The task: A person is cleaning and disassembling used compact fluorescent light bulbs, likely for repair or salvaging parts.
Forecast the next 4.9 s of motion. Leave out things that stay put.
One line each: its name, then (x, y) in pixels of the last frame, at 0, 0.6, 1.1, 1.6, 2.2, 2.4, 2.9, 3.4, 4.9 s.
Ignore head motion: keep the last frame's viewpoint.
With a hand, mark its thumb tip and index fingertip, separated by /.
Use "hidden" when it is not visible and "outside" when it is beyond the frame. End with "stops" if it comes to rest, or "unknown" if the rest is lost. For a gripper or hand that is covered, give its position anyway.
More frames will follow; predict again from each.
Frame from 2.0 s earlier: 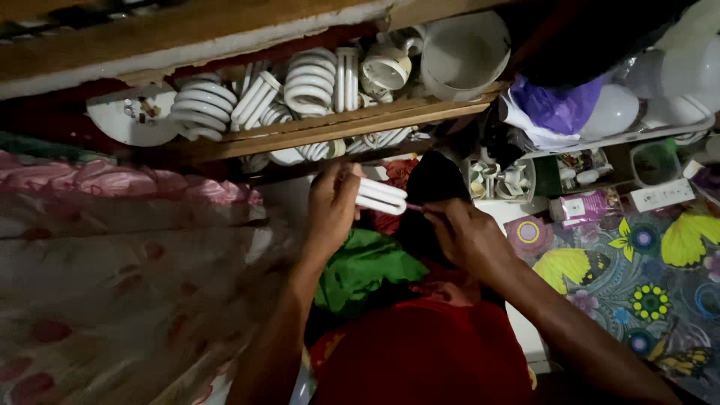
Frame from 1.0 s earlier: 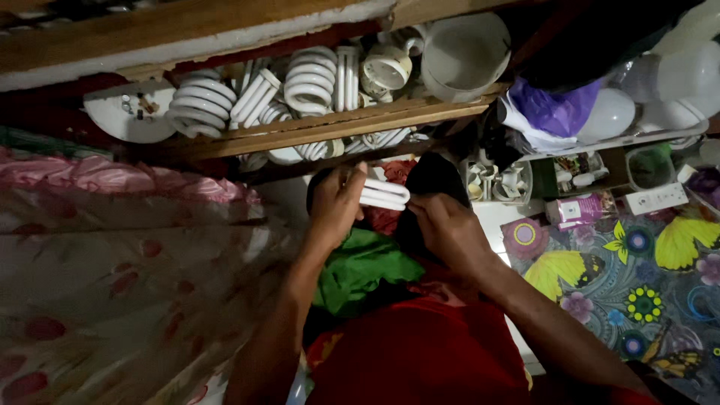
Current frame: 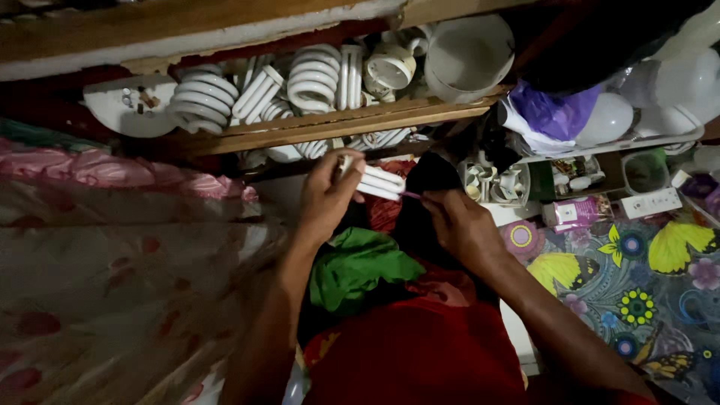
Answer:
left hand: (359, 166)/(360, 157) (358, 163)/(354, 166) (362, 161)/(363, 175) (359, 158)/(364, 159) (356, 158)/(353, 162) (358, 157)/(359, 158) (350, 149)/(351, 156) (341, 146)/(352, 147) (361, 142)/(363, 146)
right hand: (421, 204)/(425, 200) (414, 209)/(424, 211) (413, 205)/(410, 197) (404, 204)/(406, 197) (410, 210)/(410, 202) (405, 209)/(404, 199) (408, 209)/(409, 202) (400, 196)/(402, 190) (402, 199)/(407, 193)

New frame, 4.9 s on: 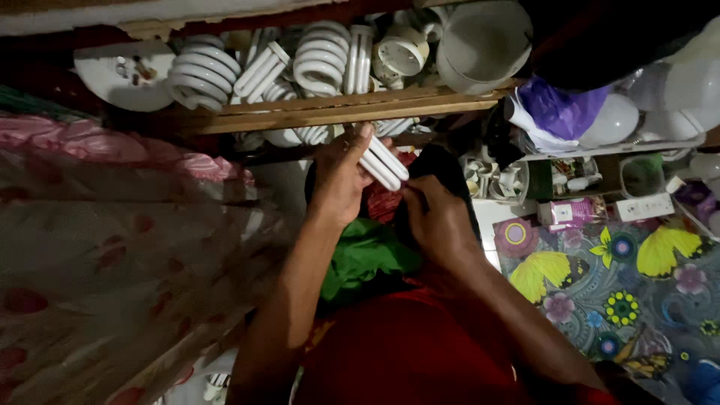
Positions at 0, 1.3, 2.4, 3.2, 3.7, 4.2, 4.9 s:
white U-tube fluorescent bulb: (380, 161) (367, 152) (368, 155) (371, 152) (371, 157) (369, 159) (362, 152)
pink toothbrush: (406, 186) (395, 179) (401, 183) (403, 176) (403, 178) (400, 179) (389, 175)
left hand: (367, 126)/(368, 130) (340, 118)/(356, 122) (348, 121)/(351, 129) (350, 121)/(354, 124) (352, 115)/(349, 131) (346, 115)/(352, 126) (356, 114)/(344, 121)
right hand: (406, 188)/(411, 181) (391, 179)/(396, 171) (399, 190)/(400, 185) (406, 185)/(408, 175) (402, 186)/(407, 183) (400, 182)/(403, 178) (392, 181)/(397, 173)

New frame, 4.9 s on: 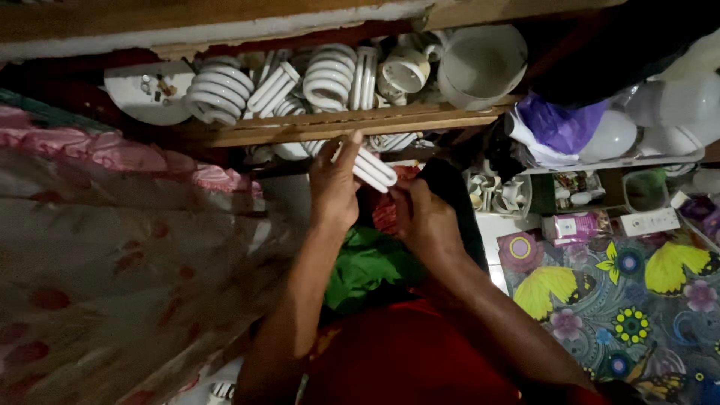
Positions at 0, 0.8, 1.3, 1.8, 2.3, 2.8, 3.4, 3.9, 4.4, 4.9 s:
white U-tube fluorescent bulb: (369, 166) (383, 163) (379, 165) (378, 165) (379, 167) (378, 163) (370, 167) (359, 168) (360, 163) (353, 156)
pink toothbrush: (395, 189) (411, 186) (409, 186) (404, 189) (405, 186) (406, 183) (399, 191) (398, 200) (398, 197) (402, 194)
left hand: (364, 131)/(352, 138) (374, 138)/(361, 136) (374, 141)/(365, 143) (372, 139)/(358, 145) (373, 139)/(361, 146) (372, 138)/(357, 152) (371, 140)/(354, 138) (352, 132)/(345, 133) (360, 126)/(345, 132) (345, 119)/(328, 134)
right hand: (398, 194)/(403, 187) (410, 191)/(413, 184) (409, 193)/(412, 185) (406, 196)/(405, 187) (408, 191)/(412, 190) (403, 190)/(409, 185) (395, 189)/(403, 191) (403, 206)/(404, 196) (406, 208)/(404, 199) (415, 211)/(417, 204)

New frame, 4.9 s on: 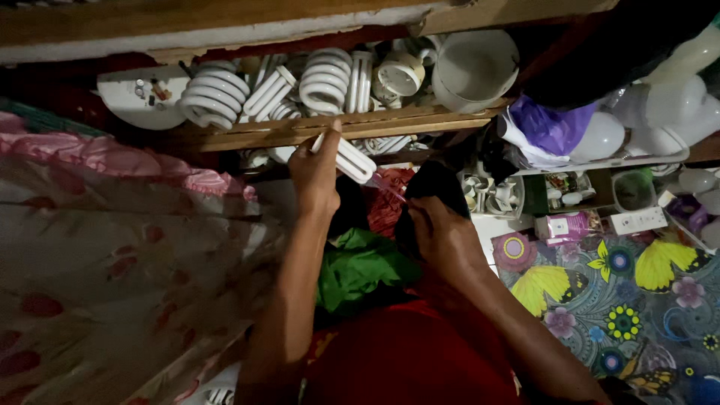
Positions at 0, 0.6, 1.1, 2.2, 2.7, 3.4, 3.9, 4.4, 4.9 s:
white U-tube fluorescent bulb: (348, 159) (350, 168) (336, 171) (336, 159) (362, 173) (355, 167) (357, 166) (372, 191) (368, 193)
pink toothbrush: (397, 196) (417, 195) (397, 203) (379, 193) (381, 180) (380, 204) (387, 195) (382, 188) (379, 184)
left hand: (340, 122)/(322, 138) (330, 131)/(346, 146) (318, 136)/(338, 151) (299, 124)/(335, 135) (336, 133)/(364, 150) (332, 118)/(347, 133) (328, 122)/(356, 143) (345, 144)/(367, 154) (341, 141)/(357, 151)
right hand: (410, 212)/(412, 205) (425, 212)/(429, 206) (411, 227)/(402, 217) (404, 233)/(389, 195) (406, 221)/(388, 187) (405, 236)/(390, 193) (414, 238)/(398, 198) (413, 237)/(395, 194) (410, 222)/(390, 190)

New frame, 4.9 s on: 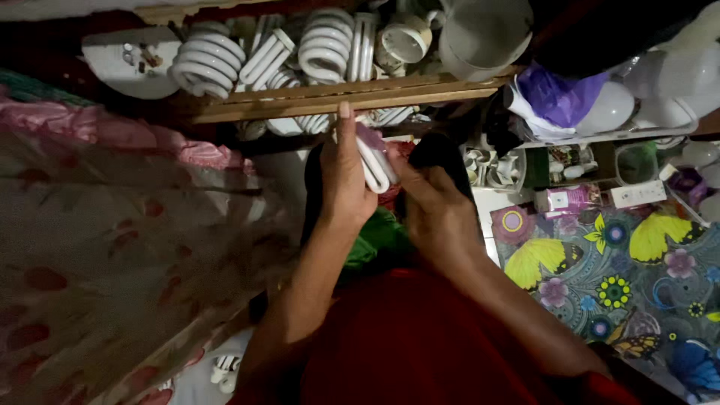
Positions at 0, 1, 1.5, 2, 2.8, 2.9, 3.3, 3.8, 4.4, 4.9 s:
white U-tube fluorescent bulb: (372, 160) (353, 143) (345, 140) (354, 141) (342, 124) (351, 135) (357, 146) (367, 147) (353, 138) (355, 140)
pink toothbrush: (385, 151) (422, 178) (398, 176) (401, 168) (385, 156) (390, 160) (388, 165) (386, 150) (387, 167) (382, 162)
left hand: (345, 103)/(361, 115) (317, 103)/(350, 117) (319, 98)/(340, 118) (333, 107)/(347, 123) (314, 93)/(348, 100) (317, 91)/(354, 98) (331, 99)/(367, 110) (342, 109)/(373, 117) (327, 92)/(349, 105) (339, 105)/(348, 123)
right hand: (415, 191)/(396, 157) (440, 223)/(422, 186) (418, 208)/(402, 181) (415, 203)/(412, 169) (412, 202)/(399, 160) (408, 202)/(395, 163) (413, 208)/(394, 166) (410, 204)/(394, 161) (408, 207)/(387, 169) (408, 192)/(392, 168)

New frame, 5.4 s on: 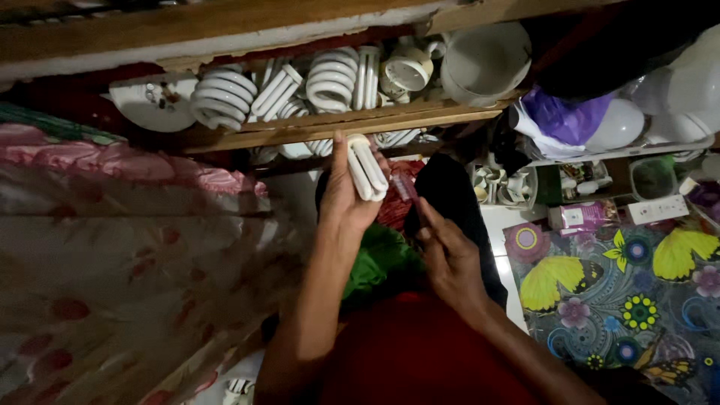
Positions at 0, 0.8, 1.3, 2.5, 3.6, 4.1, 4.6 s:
white U-tube fluorescent bulb: (366, 168) (386, 179) (366, 169) (381, 177) (433, 114) (441, 124) (430, 137)
pink toothbrush: (413, 196) (405, 186) (411, 204) (398, 177) hidden hidden hidden
left hand: (340, 130)/(354, 151) (360, 140)/(388, 153) (337, 129)/(368, 140) (359, 141)/(389, 152) (426, 74)/(425, 86) (429, 92)/(427, 100) (413, 109)/(418, 113)
right hand: (431, 234)/(425, 201) (428, 232)/(411, 198) (430, 241)/(421, 209) (423, 224)/(409, 185) (511, 83)/(505, 83) (507, 86)/(507, 78) (511, 89)/(504, 83)

